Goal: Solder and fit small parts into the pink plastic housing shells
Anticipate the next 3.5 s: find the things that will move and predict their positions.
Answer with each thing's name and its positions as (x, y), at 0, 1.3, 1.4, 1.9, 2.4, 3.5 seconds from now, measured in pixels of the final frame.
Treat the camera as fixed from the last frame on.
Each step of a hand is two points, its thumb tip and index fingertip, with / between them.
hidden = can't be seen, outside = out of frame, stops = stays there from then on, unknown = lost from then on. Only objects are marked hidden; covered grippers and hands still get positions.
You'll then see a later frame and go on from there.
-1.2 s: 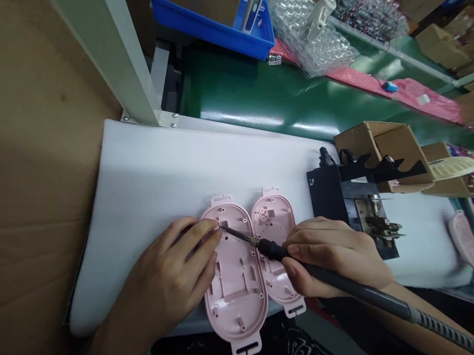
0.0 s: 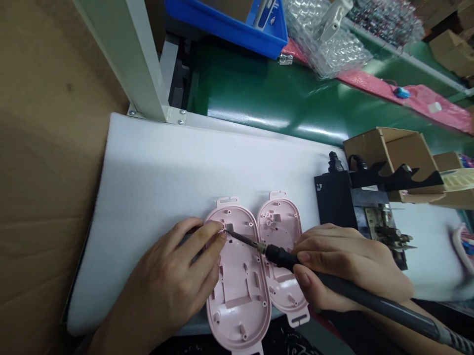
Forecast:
black soldering iron: (318, 276) (439, 289) (430, 281) (402, 273) (393, 269) (389, 269)
pink plastic housing shell: (236, 278) (220, 277) stops
pink plastic housing shell: (284, 254) (294, 256) (295, 256) (293, 258) stops
right hand: (294, 259)/(304, 269) (376, 250)/(386, 255) (387, 252)/(404, 262) (368, 254)/(376, 260) (357, 249)/(366, 257) (355, 251)/(366, 258)

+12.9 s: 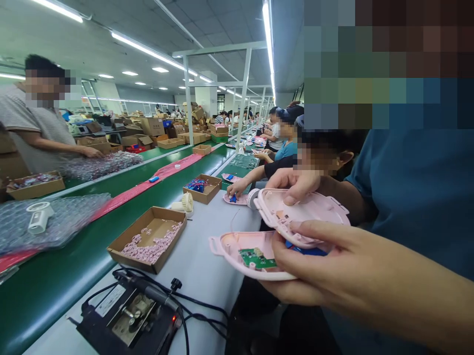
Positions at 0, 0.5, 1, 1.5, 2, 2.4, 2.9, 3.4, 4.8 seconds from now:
right hand: (304, 260)/(269, 275) outside outside unknown

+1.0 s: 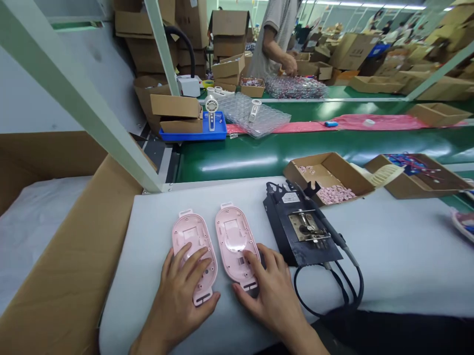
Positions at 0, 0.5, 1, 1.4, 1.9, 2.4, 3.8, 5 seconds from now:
pink plastic housing shell: (194, 256) (194, 256) (202, 273) (194, 267) (201, 219) (194, 256) (189, 260) (189, 260)
pink plastic housing shell: (237, 246) (226, 238) (216, 231) (234, 244) (236, 237) (236, 237) (236, 237) (236, 244)
small pink plastic button: hidden hidden hidden hidden hidden hidden (228, 263) (226, 219)
small pink plastic button: hidden hidden hidden hidden hidden hidden (225, 271) (179, 235)
left hand: (210, 285)/(211, 259) (247, 285)/(252, 262) (182, 297)/(184, 280) (174, 269)/(184, 253) unknown
right hand: (239, 280)/(244, 252) (214, 237)/(206, 223) (254, 238)/(251, 222) (239, 246)/(241, 238) (350, 162)/(344, 163) (316, 167)/(318, 173) (237, 272)/(228, 277) (231, 223)/(228, 224)

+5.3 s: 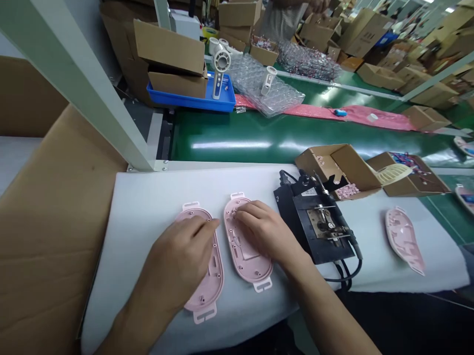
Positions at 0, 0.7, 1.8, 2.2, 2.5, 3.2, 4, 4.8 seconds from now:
pink plastic housing shell: (200, 261) (200, 261) (200, 261) (200, 261) (200, 261) (193, 273) (197, 274) (198, 270)
pink plastic housing shell: (247, 242) (246, 244) (254, 254) stops
small pink plastic button: (234, 213) (236, 213) (241, 224) (242, 223) stops
small pink plastic button: hidden hidden hidden (212, 258) (185, 273) (179, 239) (181, 241) (181, 242)
left hand: (208, 234)/(219, 222) (221, 226)/(235, 215) (223, 233)/(241, 225) (210, 259)/(209, 257) (181, 282)/(190, 286) (173, 250)/(175, 232) (176, 253)/(181, 242) (180, 251)/(183, 231)
right hand: (241, 221)/(235, 222) (246, 221)/(235, 214) (251, 220)/(235, 202) (218, 271)/(206, 261) (189, 283)/(182, 284) (189, 239)/(189, 241) (184, 228)/(173, 222) (185, 236)/(181, 234)

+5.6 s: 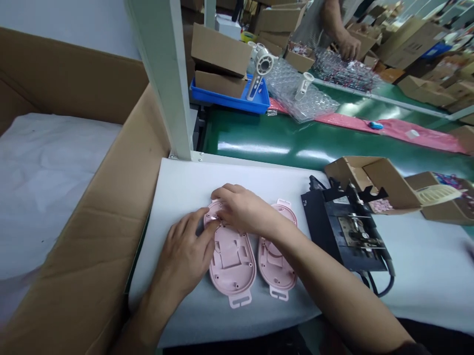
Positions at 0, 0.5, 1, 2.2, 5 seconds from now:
black soldering iron: (374, 232) (374, 232) (374, 232) (346, 262) hidden
pink plastic housing shell: (230, 251) (225, 248) (222, 242) (214, 248) (214, 248)
left hand: (208, 235)/(218, 223) (211, 232)/(219, 219) (229, 230)/(239, 227) (270, 217)/(266, 222) (274, 214)/(272, 225)
right hand: (222, 211)/(211, 200) (217, 214)/(210, 199) (394, 222)/(393, 221) (349, 259)/(341, 242) unknown

